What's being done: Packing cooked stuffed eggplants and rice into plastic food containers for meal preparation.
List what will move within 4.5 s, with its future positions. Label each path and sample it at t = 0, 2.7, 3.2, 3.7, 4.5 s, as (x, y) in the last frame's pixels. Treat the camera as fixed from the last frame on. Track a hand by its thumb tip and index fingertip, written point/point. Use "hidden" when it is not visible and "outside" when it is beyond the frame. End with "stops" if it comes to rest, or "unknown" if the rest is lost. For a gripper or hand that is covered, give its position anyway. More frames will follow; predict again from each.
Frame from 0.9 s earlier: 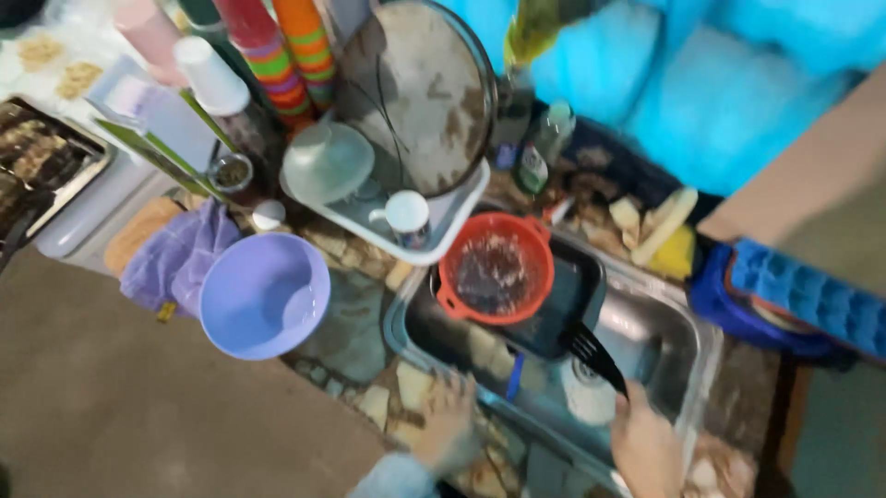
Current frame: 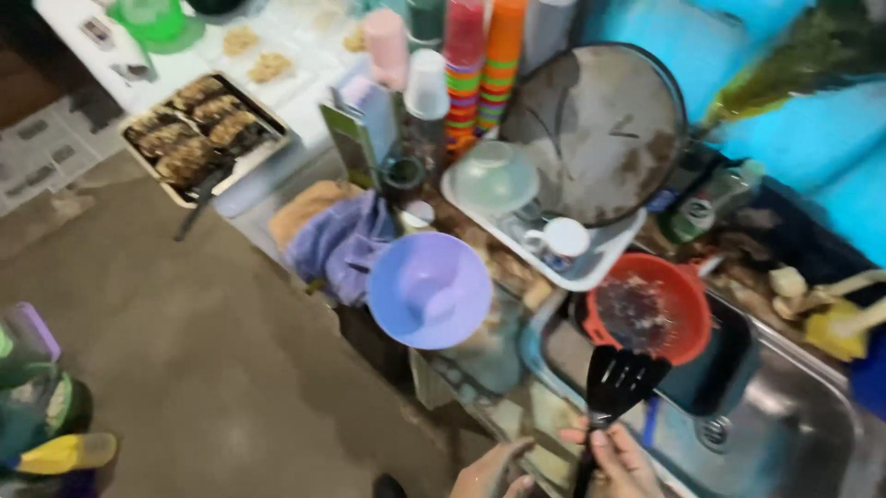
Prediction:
black slotted spatula: (604, 408) hidden hidden (180, 128) (194, 119)
purple kitchen towel: (342, 243) (181, 113) (233, 161) (255, 218) (248, 194)
right hand: (599, 437)/(587, 423) (161, 74)/(209, 72) (239, 134)/(256, 142) (237, 197)/(259, 202) (224, 177)/(248, 175)

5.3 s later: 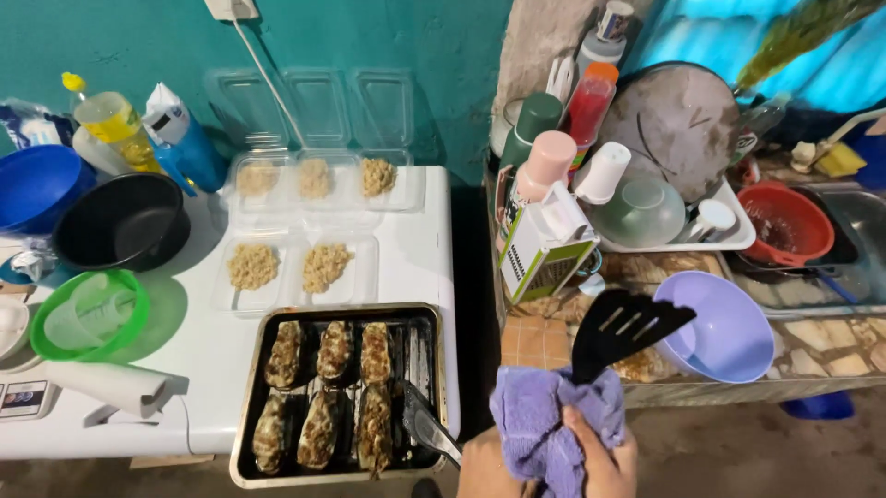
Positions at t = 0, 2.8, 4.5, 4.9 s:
black slotted spatula: (592, 354) (515, 377) (488, 317) (466, 311)
purple kitchen towel: (554, 419) hidden (531, 303) (531, 303)
left hand: (539, 470)/(537, 432) (539, 417)/(512, 381) (223, 424)/(237, 401) (184, 407)/(196, 390)

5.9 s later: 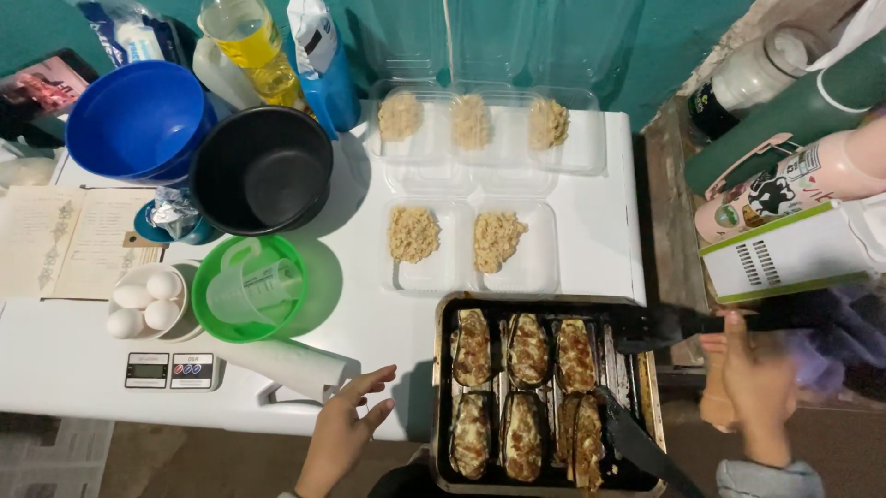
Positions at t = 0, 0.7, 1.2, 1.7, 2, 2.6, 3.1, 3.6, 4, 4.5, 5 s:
black slotted spatula: (699, 326) (666, 346) (668, 355) (667, 359) (671, 360) (670, 363) (652, 360) (629, 355) (638, 355) (674, 324) (594, 278)
stuffed eggplant half: (576, 356) (576, 356) (576, 356) (576, 356) (576, 356) (576, 356) (576, 356) (576, 356) (576, 356) (594, 323) (516, 283)
left hand: (394, 405)/(393, 369) (428, 394)/(418, 355) (437, 388)/(425, 352) (438, 387)/(426, 347) (438, 388)/(427, 349) (432, 398)/(426, 345) (435, 385)/(427, 349) (439, 388)/(428, 349) (471, 370)/(440, 326) (456, 376)/(431, 337) (394, 366)/(379, 334)
right hand: (740, 316)/(733, 319) (689, 339)/(677, 337) (685, 350)/(673, 345) (681, 355)/(672, 354) (685, 354)/(675, 351) (681, 359)/(670, 357) (672, 354)/(657, 356) (653, 348)/(636, 348) (666, 348)/(644, 352) (701, 315)/(682, 317) (624, 262)/(608, 269)

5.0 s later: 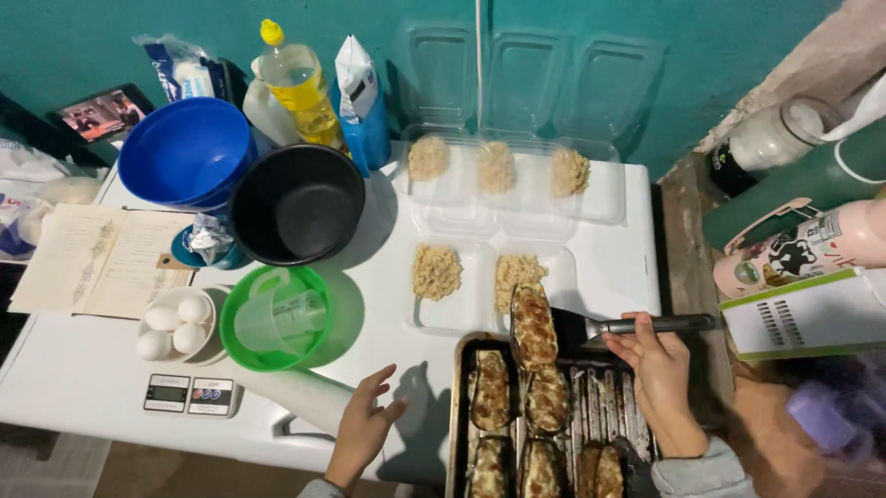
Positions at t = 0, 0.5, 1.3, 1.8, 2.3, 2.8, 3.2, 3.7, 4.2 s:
black slotted spatula: (612, 326) (534, 310) (499, 302) (487, 298) (477, 279) (489, 284) (479, 284) (444, 254) (408, 248)
stuffed eggplant half: (533, 326) (461, 293) (431, 286) (434, 280) (437, 279) (442, 283) (443, 288) (438, 294) hidden
left hand: (405, 401)/(393, 366) (386, 333)/(387, 305) (392, 294)/(389, 254) (432, 303)/(417, 281) (423, 305)/(423, 285) (415, 317)/(418, 295) (420, 316)/(422, 296) (417, 322)/(426, 296) (419, 335)/(421, 334)
right hand: (643, 313)/(626, 319) (560, 303)/(548, 307) (520, 295)/(518, 303) (498, 292)/(500, 291) (487, 275)/(491, 276) (494, 281)/(500, 277) (486, 278)/(490, 278) (444, 245)/(455, 246) (405, 250)/(413, 247)

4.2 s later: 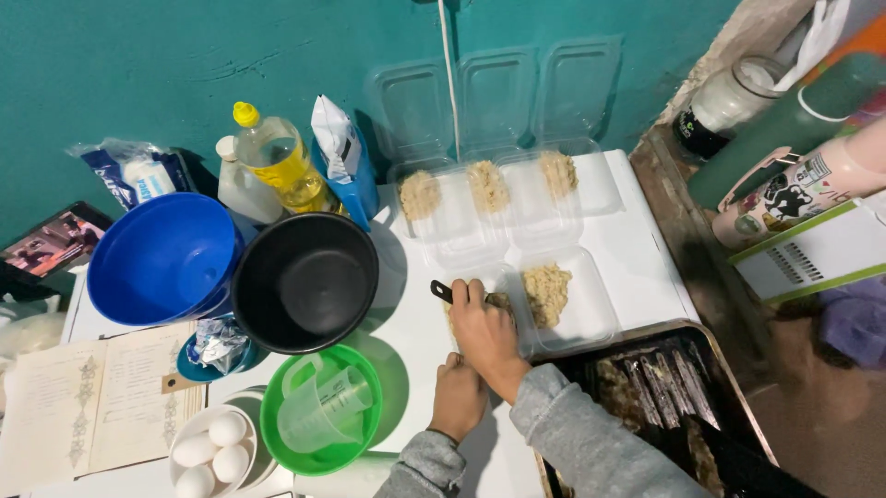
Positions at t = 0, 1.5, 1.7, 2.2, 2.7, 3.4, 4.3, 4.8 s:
black slotted spatula: (457, 302) (720, 373) (718, 373) (696, 378) (671, 377) (653, 375) (657, 368) (694, 330)
stuffed eggplant half: (619, 391) (619, 391) (619, 391) (619, 391) (619, 391) (598, 400) (600, 393) (637, 358)
left hand: (481, 383)/(482, 381) (528, 433)/(518, 396) (524, 444)/(509, 410) (527, 459)/(514, 422) (530, 459)/(517, 426) (530, 460)/(518, 423) (528, 454)/(519, 422) (533, 416)/(512, 386)
right hand: (454, 305)/(463, 299) (749, 362)/(734, 363) (743, 361)/(726, 362) (719, 368)/(704, 365) (697, 362)/(681, 362) (676, 359)/(657, 367) (680, 353)/(661, 358) (723, 313)/(704, 321)

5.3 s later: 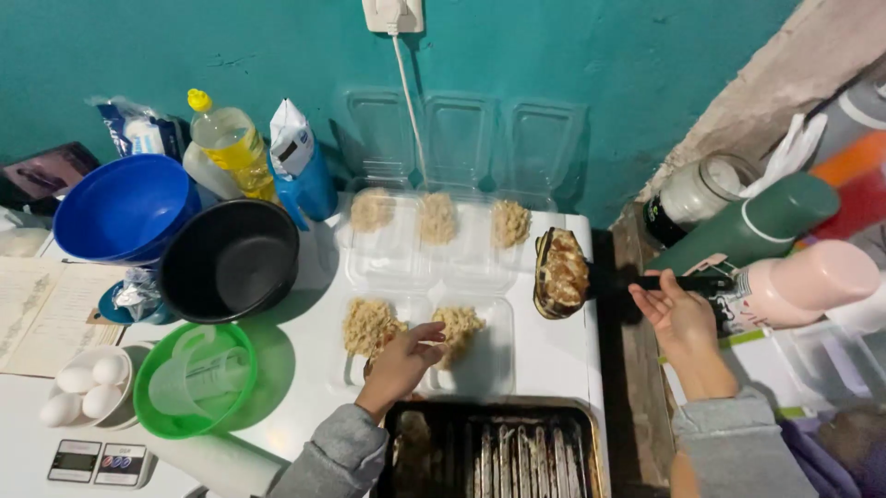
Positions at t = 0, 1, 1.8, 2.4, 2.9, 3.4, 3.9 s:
black slotted spatula: (637, 284) (592, 254) (591, 241) (577, 227) (575, 213) (576, 211) (577, 201)
stuffed eggplant half: (561, 273) (535, 218) (539, 225) (540, 221) stops
left hand: (442, 350)/(442, 327) (513, 213)/(513, 194) (537, 231)/(525, 218) (526, 225)/(520, 222) (533, 224)/(525, 222) (545, 219)/(530, 201) (539, 223)/(526, 208)
right hand: (667, 274)/(652, 277) (615, 249)/(605, 251) (609, 231)/(600, 243) (594, 214)/(589, 221) (583, 195)/(586, 200) (583, 193)/(586, 198) (583, 181)/(593, 190)

